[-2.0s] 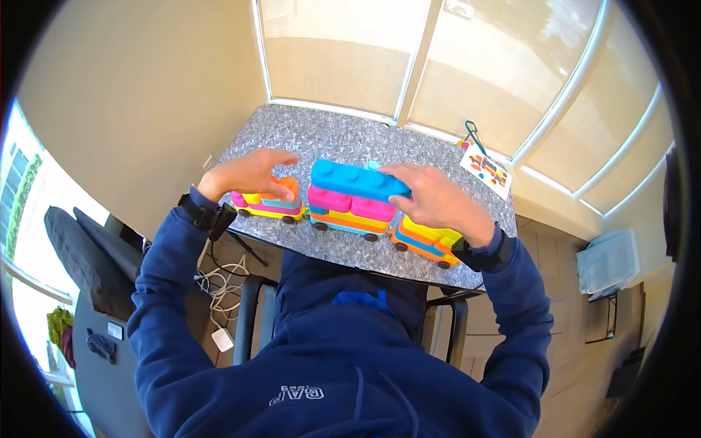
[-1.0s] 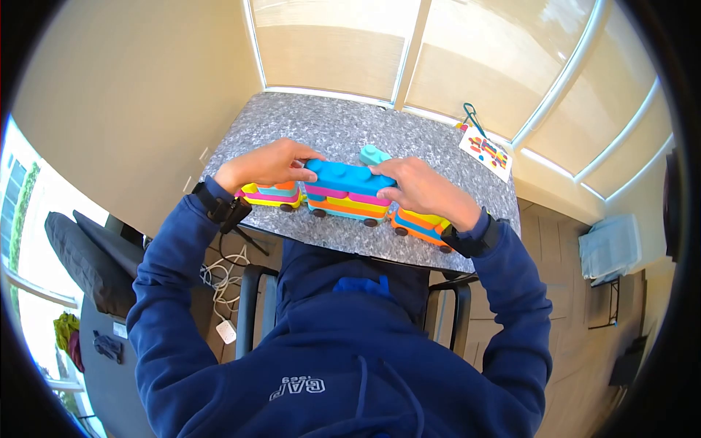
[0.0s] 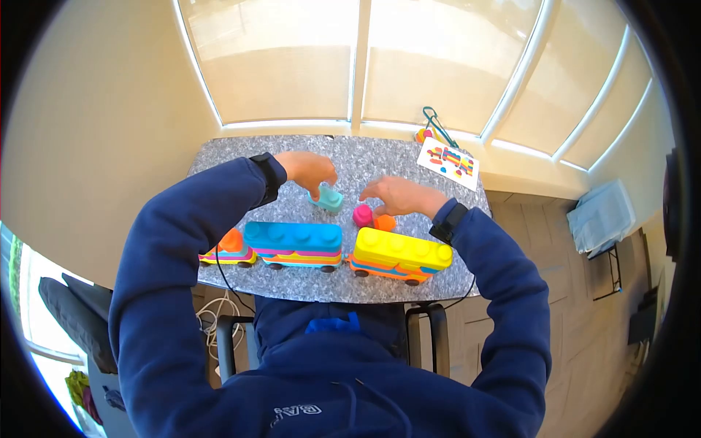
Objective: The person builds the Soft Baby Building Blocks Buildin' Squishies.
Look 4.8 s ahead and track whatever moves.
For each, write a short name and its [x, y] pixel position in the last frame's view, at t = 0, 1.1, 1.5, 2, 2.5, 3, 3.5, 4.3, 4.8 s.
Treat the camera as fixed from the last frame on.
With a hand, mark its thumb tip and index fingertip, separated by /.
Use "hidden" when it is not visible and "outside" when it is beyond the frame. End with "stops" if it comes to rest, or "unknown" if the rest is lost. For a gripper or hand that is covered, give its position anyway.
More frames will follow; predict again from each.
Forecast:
light blue two-stud block: [328, 198] [418, 228] [421, 243] [423, 243] [421, 246] [420, 244] stops
small pink block: [364, 216] [431, 223] [461, 226] [455, 250] [452, 251] [449, 253] [448, 251] stops
small orange block: [384, 223] [384, 223] [384, 223] [384, 223] [384, 223] [384, 223] [384, 223] [387, 175] [260, 196]
left hand: [314, 197]/[327, 181] [405, 238]/[419, 212] [407, 253]/[415, 233] [410, 254]/[416, 231] [408, 261]/[412, 232] [404, 259]/[413, 228] [364, 207]/[378, 191] [377, 185]/[395, 173] [258, 210]/[273, 173]
right hand: [376, 214]/[362, 196] [400, 186]/[401, 176] [467, 227]/[469, 215] [462, 256]/[464, 239] [456, 256]/[459, 240] [451, 260]/[453, 240] [445, 268]/[450, 233] [446, 265]/[453, 234] [441, 267]/[455, 230]

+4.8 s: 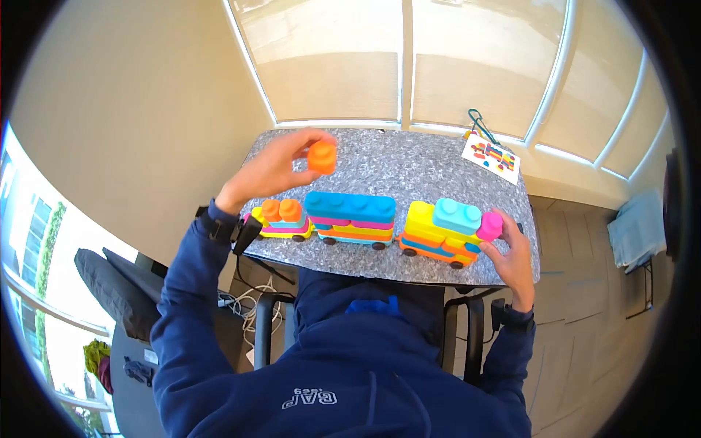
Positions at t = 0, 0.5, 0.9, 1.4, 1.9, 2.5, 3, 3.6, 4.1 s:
long blue four-stud block: [350, 206] [350, 206] [350, 206] [350, 206] [350, 206] [350, 206] [364, 178] [369, 153] [366, 154]
light blue two-stud block: [457, 216] [457, 216] [457, 216] [457, 216] [457, 216] [457, 216] [460, 183] [460, 159] [456, 159]
small pink block: [490, 226] [492, 224] [492, 224] [492, 224] [492, 224] [492, 224] [492, 191] [489, 167] [484, 168]
small orange block: [322, 158] [310, 192] [313, 195] [314, 194] [316, 193] [318, 191] [331, 164] [339, 140] [334, 144]
colorful three-car block train: [353, 231] [353, 231] [353, 231] [353, 231] [353, 231] [353, 231] [365, 202] [370, 179] [366, 181]
left hand: [318, 173]/[333, 142] [305, 206]/[314, 177] [308, 208]/[318, 179] [309, 209]/[320, 179] [308, 213]/[318, 176] [271, 230]/[268, 204] [284, 208]/[277, 189] [294, 186]/[285, 169] [286, 182]/[276, 161]
right hand: [481, 243]/[494, 207] [463, 252]/[477, 224] [461, 257]/[473, 231] [460, 262]/[469, 236] [462, 261]/[471, 237] [457, 259]/[468, 238] [462, 226]/[473, 211] [463, 203]/[471, 191] [474, 208]/[482, 211]

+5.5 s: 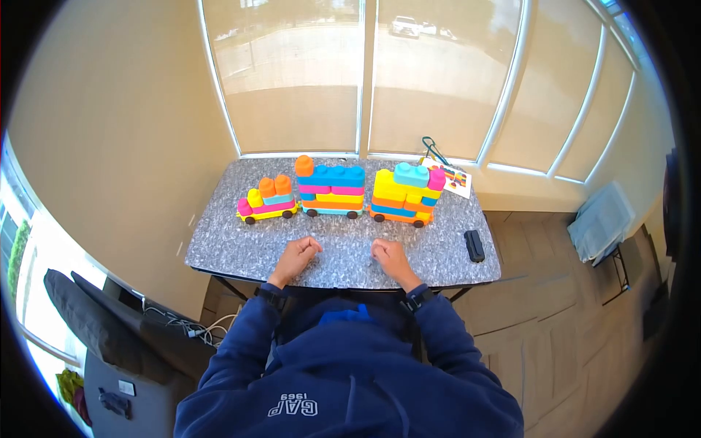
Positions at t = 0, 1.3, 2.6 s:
black rectangular device: [474, 245] [474, 245] [483, 227]
left hand: [315, 245]/[318, 250] [325, 249]/[316, 255] [311, 238]/[304, 245]
right hand: [374, 243]/[375, 251] [364, 259]/[376, 264] [482, 214]/[497, 203]

